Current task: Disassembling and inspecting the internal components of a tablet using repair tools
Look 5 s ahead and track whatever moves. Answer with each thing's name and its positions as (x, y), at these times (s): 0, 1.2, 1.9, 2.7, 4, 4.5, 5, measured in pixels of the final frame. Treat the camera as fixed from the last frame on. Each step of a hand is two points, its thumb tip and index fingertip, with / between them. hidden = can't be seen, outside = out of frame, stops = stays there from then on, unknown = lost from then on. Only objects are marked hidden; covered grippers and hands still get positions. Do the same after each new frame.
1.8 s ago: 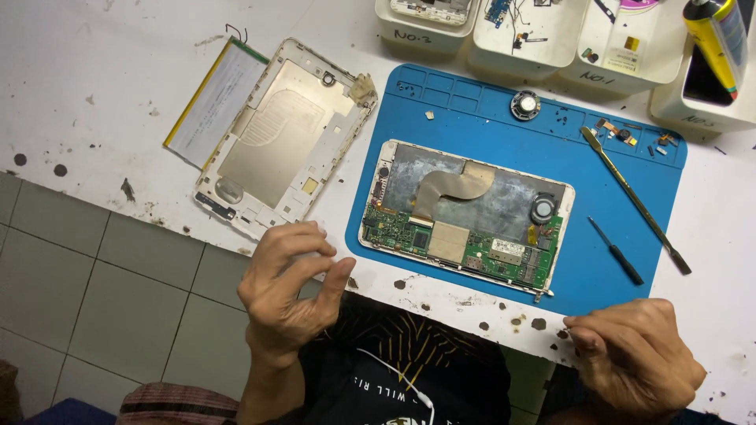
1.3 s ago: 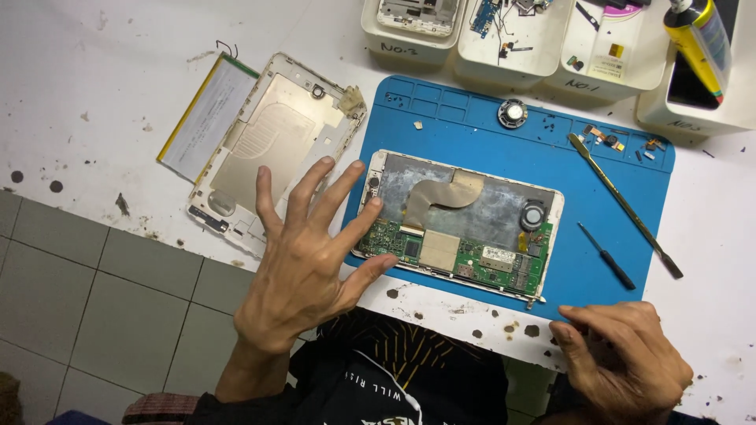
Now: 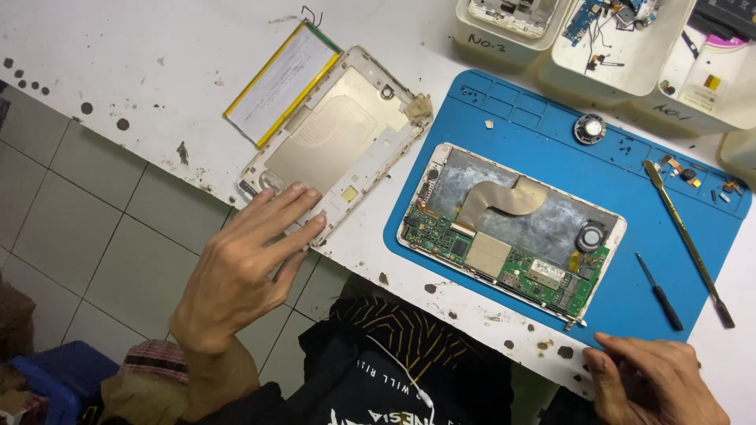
gold tablet back cover: (334, 144) (266, 105) (173, 97) (251, 71) (291, 91) (320, 97) (323, 95)
left hand: (299, 246)/(325, 216) (200, 175)/(173, 147) (122, 170)/(92, 128) (155, 142)/(130, 104) (188, 142)/(171, 101) (202, 147)/(185, 105) (213, 143)/(216, 118)
right hand: (579, 356)/(594, 332) (602, 343)/(611, 330) (607, 350)/(613, 331) (596, 340)/(610, 323) (589, 333)/(615, 316) (586, 329)/(607, 318) (586, 337)/(603, 308)

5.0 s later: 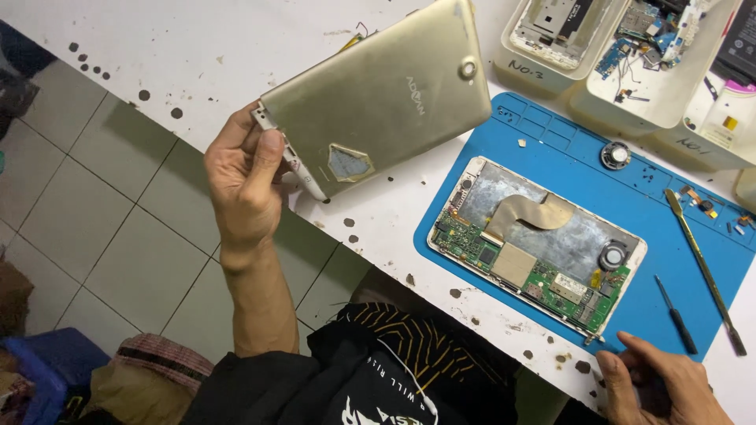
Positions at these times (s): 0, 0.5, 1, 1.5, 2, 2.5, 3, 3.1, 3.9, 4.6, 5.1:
gold tablet back cover: (376, 100) (372, 104) (365, 107) (361, 107) (351, 107) (338, 151) (399, 117) (398, 116) (374, 139) (399, 165) (501, 227)
left hand: (275, 133)/(278, 111) (279, 131)/(264, 111) (278, 126)/(259, 112) (274, 128)/(252, 112) (272, 181)/(256, 130) (323, 258)/(326, 183) (381, 252)/(362, 158) (376, 248)/(364, 162) (380, 234)/(355, 161) (427, 260)/(396, 188) (529, 321)/(532, 279)
right hand: (599, 357)/(616, 330) (597, 355)/(614, 334) (603, 348)/(627, 334) (596, 347)/(621, 333) (599, 344)/(623, 333) (629, 350)/(632, 338) (633, 348)/(632, 335) (634, 348)/(633, 336) (610, 342)/(627, 330) (547, 357)/(634, 313) (471, 348)/(580, 237)

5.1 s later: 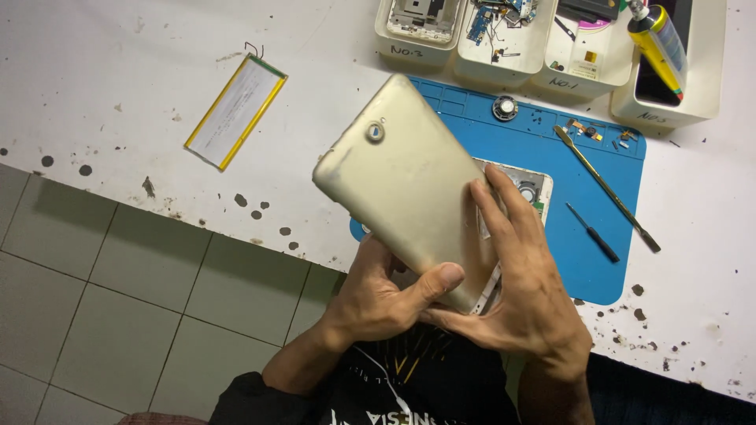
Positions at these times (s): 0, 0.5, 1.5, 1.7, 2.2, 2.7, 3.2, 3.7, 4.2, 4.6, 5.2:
gold tablet back cover: (413, 195) (442, 197) (471, 205) (486, 197) (563, 173) (532, 158) (517, 166) (505, 152) (508, 150) (516, 156) (499, 196)
left hand: (455, 270)/(455, 234) (416, 247)/(413, 247) (370, 189)/(375, 165) (384, 184)/(400, 170) (467, 110)/(468, 94) (477, 68)/(461, 106) (469, 97)/(460, 113) (439, 52)/(427, 95) (422, 29)/(457, 72) (453, 86)/(465, 71) (460, 112)/(477, 50)
right hand: (421, 314)/(477, 184) (450, 300)/(498, 201) (476, 287)/(546, 225) (488, 282)/(571, 215) (676, 256)/(559, 206) (696, 151)/(565, 144) (681, 139)/(535, 132) (675, 159)/(530, 157) (697, 154)/(534, 151) (712, 158)/(540, 158) (603, 201)/(520, 216)

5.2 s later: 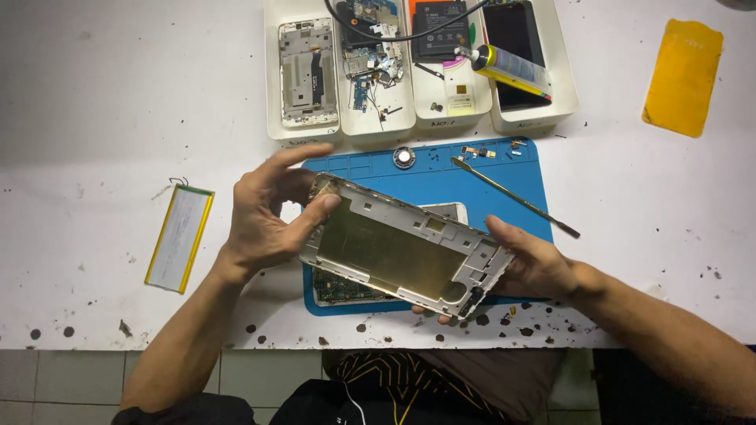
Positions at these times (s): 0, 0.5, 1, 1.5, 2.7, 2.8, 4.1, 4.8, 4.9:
gold tablet back cover: (402, 248) (409, 257) (406, 250) (411, 229) (414, 232) (403, 238) (391, 263) stops
left hand: (337, 198)/(329, 149) (339, 228)/(330, 208) (315, 211)/(292, 182) (308, 217)/(310, 185) (333, 231)/(341, 230) (331, 234)/(339, 236) (337, 328)/(336, 214) (341, 318)/(338, 216) (339, 316)/(335, 217)
right hand: (495, 219)/(439, 249) (503, 241)/(458, 275) (526, 254)/(477, 266) (535, 245)/(467, 245) (496, 277)/(452, 206) (493, 305)/(444, 203) (443, 314)/(416, 222) (444, 311)/(413, 218) (456, 318)/(419, 218)

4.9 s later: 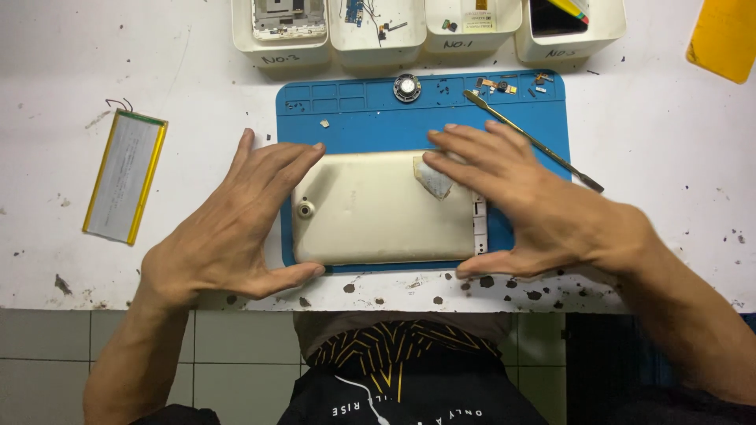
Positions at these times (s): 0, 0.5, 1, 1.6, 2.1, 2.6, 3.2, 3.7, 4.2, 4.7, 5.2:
gold tablet back cover: (387, 208) (391, 204) (392, 205) (394, 181) (394, 171) (394, 163) (366, 160) (364, 158) (369, 156) (399, 156) (400, 160)
tiny thin side-button strip: hidden hidden hidden hidden (546, 93) (511, 133) (351, 178) (346, 176) (351, 177) (466, 112) (544, 69)
left hand: (324, 274)/(322, 151) (324, 274)/(325, 149) (324, 276)/(333, 155) (304, 236)/(330, 153) (301, 211)/(324, 149) (298, 179)/(323, 143) (290, 175)/(322, 149) (290, 175)/(320, 147) (294, 172)/(321, 144) (294, 173)/(327, 139) (300, 191)/(327, 140)
right hand: (462, 279)/(427, 157) (548, 81)/(552, 75) (548, 77)/(559, 76) (550, 77)/(564, 81) (554, 103)/(566, 90) (509, 138)/(508, 119) (358, 183)/(348, 146) (359, 177)/(349, 144) (361, 173)/(365, 145) (528, 89)/(592, 19) (554, 85)/(560, 47)

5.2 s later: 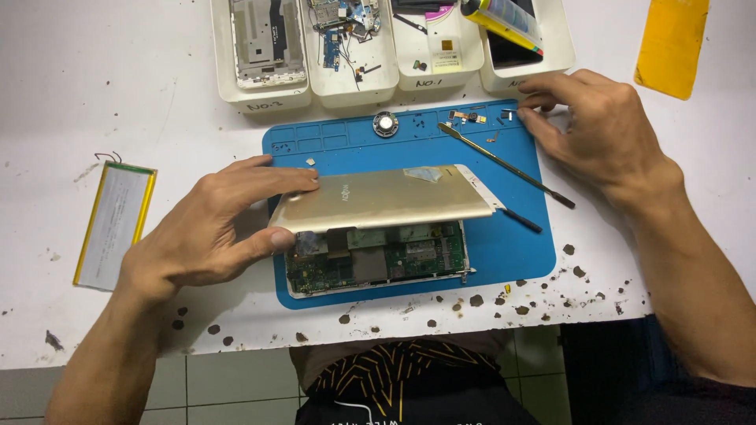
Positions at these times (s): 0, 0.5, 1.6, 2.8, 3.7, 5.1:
gold tablet back cover: (384, 197) (384, 199) (379, 205) (379, 207) (407, 159) (387, 181)
gold metal pry tool: (506, 165) (506, 165) (574, 177) (495, 191) stops
left hand: (292, 234)/(314, 183) (292, 238)/(314, 184) (292, 245)/(313, 191) (290, 234)/(309, 194) (230, 166)/(246, 147) (274, 196)/(214, 133)
right hand: (520, 116)/(520, 83) (502, 148)/(498, 126) (578, 171)/(585, 169) (480, 235)/(436, 189) (465, 163)/(453, 139) (467, 268)/(414, 127)

